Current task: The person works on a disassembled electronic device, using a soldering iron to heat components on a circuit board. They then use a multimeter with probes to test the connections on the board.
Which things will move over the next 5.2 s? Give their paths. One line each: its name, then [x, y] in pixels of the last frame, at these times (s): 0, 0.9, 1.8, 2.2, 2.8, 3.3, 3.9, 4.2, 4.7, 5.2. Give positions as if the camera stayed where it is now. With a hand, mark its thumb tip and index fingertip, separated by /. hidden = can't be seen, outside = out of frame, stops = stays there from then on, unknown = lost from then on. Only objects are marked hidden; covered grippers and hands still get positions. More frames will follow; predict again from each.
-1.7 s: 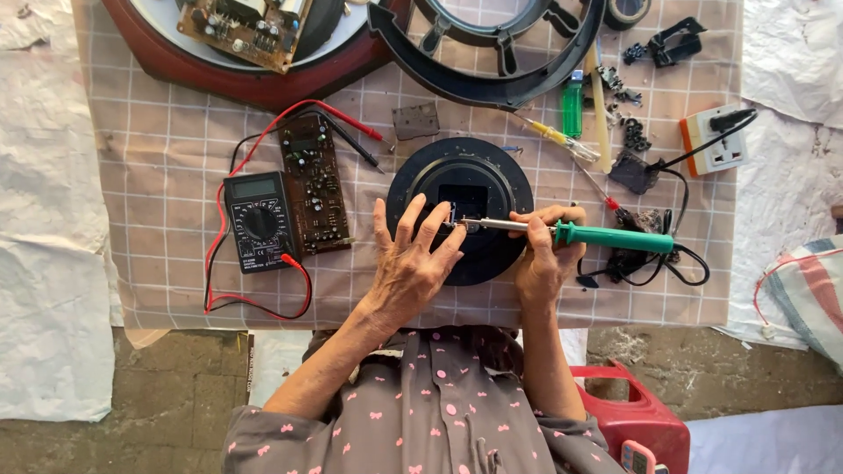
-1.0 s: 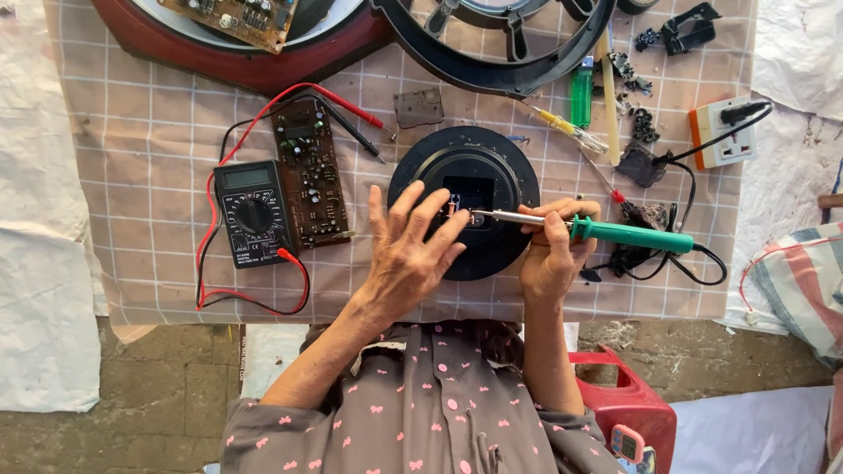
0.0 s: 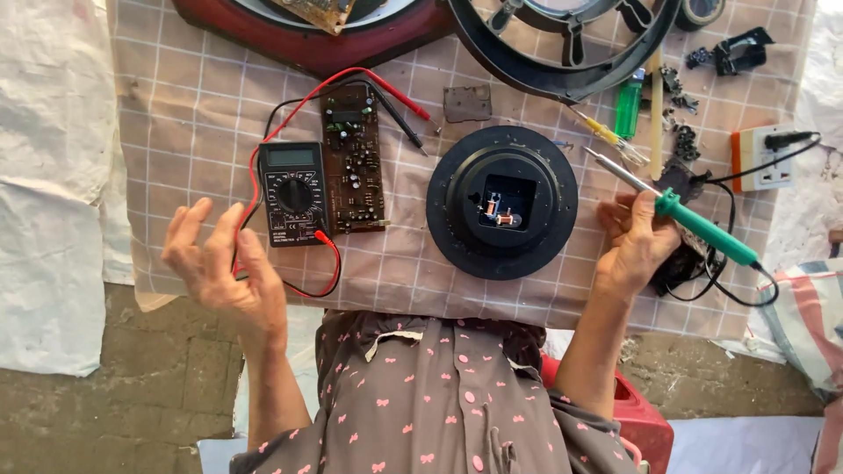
green-handled soldering iron: [676, 209] [648, 195] stops
red and black test probes: [399, 109] [399, 109] [384, 68] [138, 117] [428, 220] [537, 221] [587, 283] [617, 295] [594, 300] [578, 297]
left hand: [244, 230]/[241, 209] [282, 163]/[280, 147] [352, 76]/[370, 79] [150, 167]/[160, 143] [436, 262]/[454, 165] [555, 229]/[547, 212] [569, 287]/[567, 269] [572, 297]/[567, 271] [546, 284]/[547, 277] [533, 279]/[532, 276]
right hand: [649, 191]/[642, 192] [637, 192]/[620, 202] [644, 204]/[624, 209] [641, 206]/[622, 212] [640, 212]/[622, 214] [645, 309]/[608, 315] [623, 292]/[624, 256] [650, 307]/[644, 283] [614, 306]/[604, 289] [580, 303]/[584, 274]

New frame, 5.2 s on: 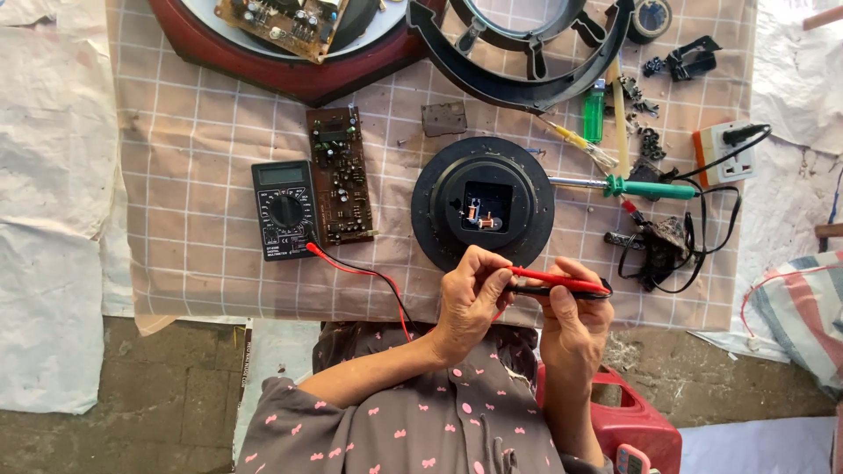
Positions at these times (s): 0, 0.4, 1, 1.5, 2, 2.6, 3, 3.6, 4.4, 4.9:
red and black test probes: [555, 284] [554, 290] [545, 227] [533, 211] [533, 197] [530, 206] [528, 210] [532, 209] [529, 205] [527, 204]
left hand: [511, 270]/[511, 268] [505, 269]/[505, 268] [322, 246]/[307, 234] [265, 238]/[256, 230] [261, 236]/[260, 229] [265, 235]/[264, 228] [260, 236]/[260, 229] [257, 234]/[258, 228] [262, 219]/[254, 213] [285, 205]/[277, 203]
right hand: [558, 290]/[559, 264] [556, 296]/[552, 274] [548, 222]/[549, 214] [535, 201]/[534, 198] [532, 185]/[529, 184] [528, 193]/[526, 191] [518, 199]/[519, 197] [527, 199]/[528, 196] [524, 196]/[525, 193] [520, 194]/[524, 191]

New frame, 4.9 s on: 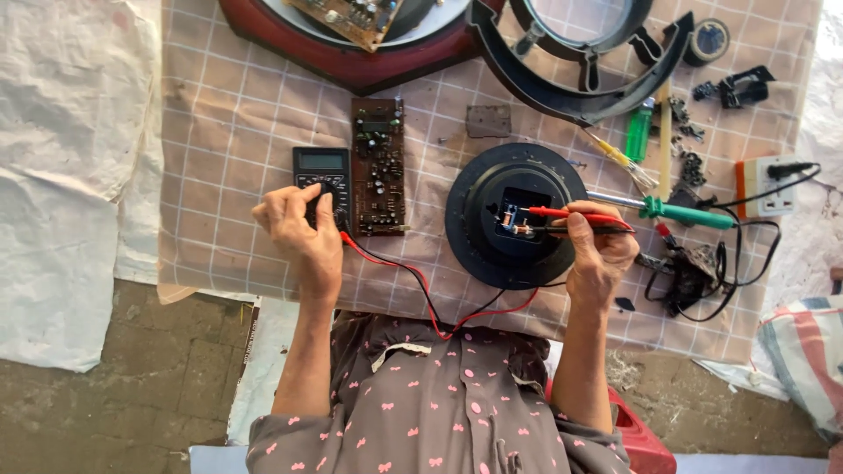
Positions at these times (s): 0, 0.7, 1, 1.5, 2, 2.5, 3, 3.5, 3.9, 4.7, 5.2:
left hand: [328, 194]/[321, 190] [323, 193]/[324, 196] [323, 193]/[325, 197] [326, 195]/[328, 200] [329, 196]/[323, 199] [329, 195]/[322, 199] [328, 194]/[320, 200] [330, 194]/[324, 201] [331, 194]/[325, 200] [325, 193]/[323, 197] [276, 213]/[277, 209]

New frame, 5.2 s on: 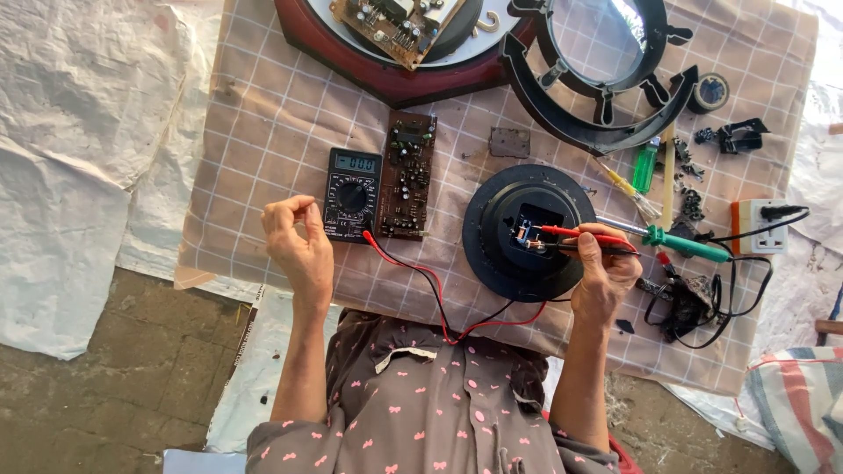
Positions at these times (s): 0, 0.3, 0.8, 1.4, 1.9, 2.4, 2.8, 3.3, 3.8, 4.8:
left hand: [309, 204]/[312, 200] [338, 197]/[337, 199] [359, 192]/[342, 199] [358, 187]/[349, 198] [360, 187]/[351, 199] [359, 186]/[350, 198] [359, 185]/[351, 197] [340, 194]/[340, 196] [310, 205]/[312, 202] [359, 189]/[349, 197]

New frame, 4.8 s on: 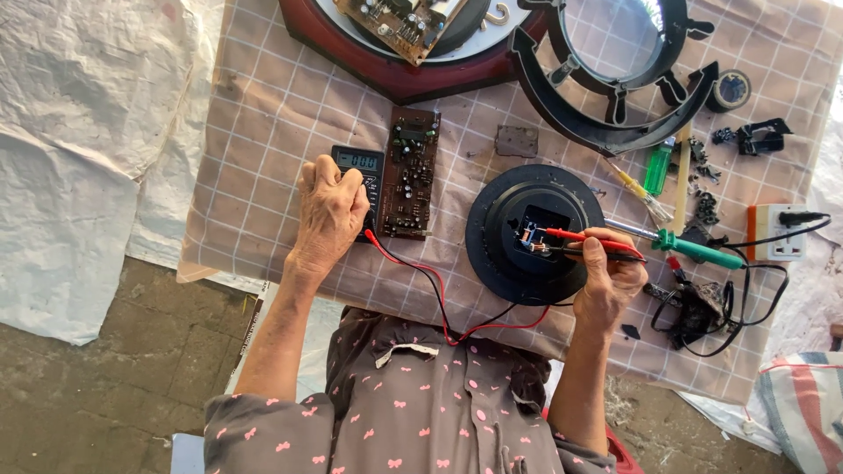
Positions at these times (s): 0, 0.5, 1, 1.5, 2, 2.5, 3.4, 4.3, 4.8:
left hand: [361, 188]/[351, 196] [334, 187]/[331, 201] [277, 232]/[279, 229] [280, 222]/[284, 218] [279, 214]/[281, 210] [316, 185]/[314, 182] [344, 180]/[340, 193] [322, 177]/[310, 182] [245, 192]/[248, 193]

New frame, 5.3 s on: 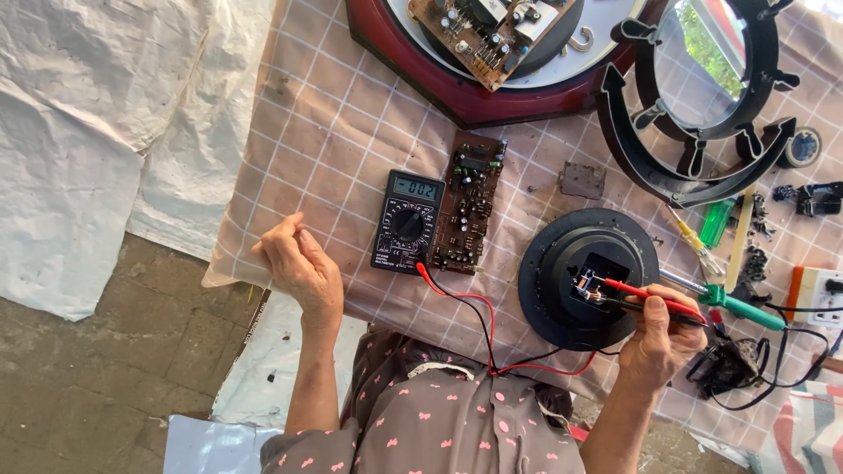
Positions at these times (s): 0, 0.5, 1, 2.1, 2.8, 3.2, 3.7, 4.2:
black digital multimeter: [408, 222] [408, 222] [408, 222] [408, 222] [408, 222] [410, 234] [412, 262] [407, 259]
left hand: [295, 233]/[302, 218] [295, 233]/[302, 218] [296, 232]/[303, 217] [300, 232]/[306, 219] [443, 271]/[374, 225] [427, 257]/[398, 242] [428, 285]/[401, 284] [426, 286]/[396, 273]

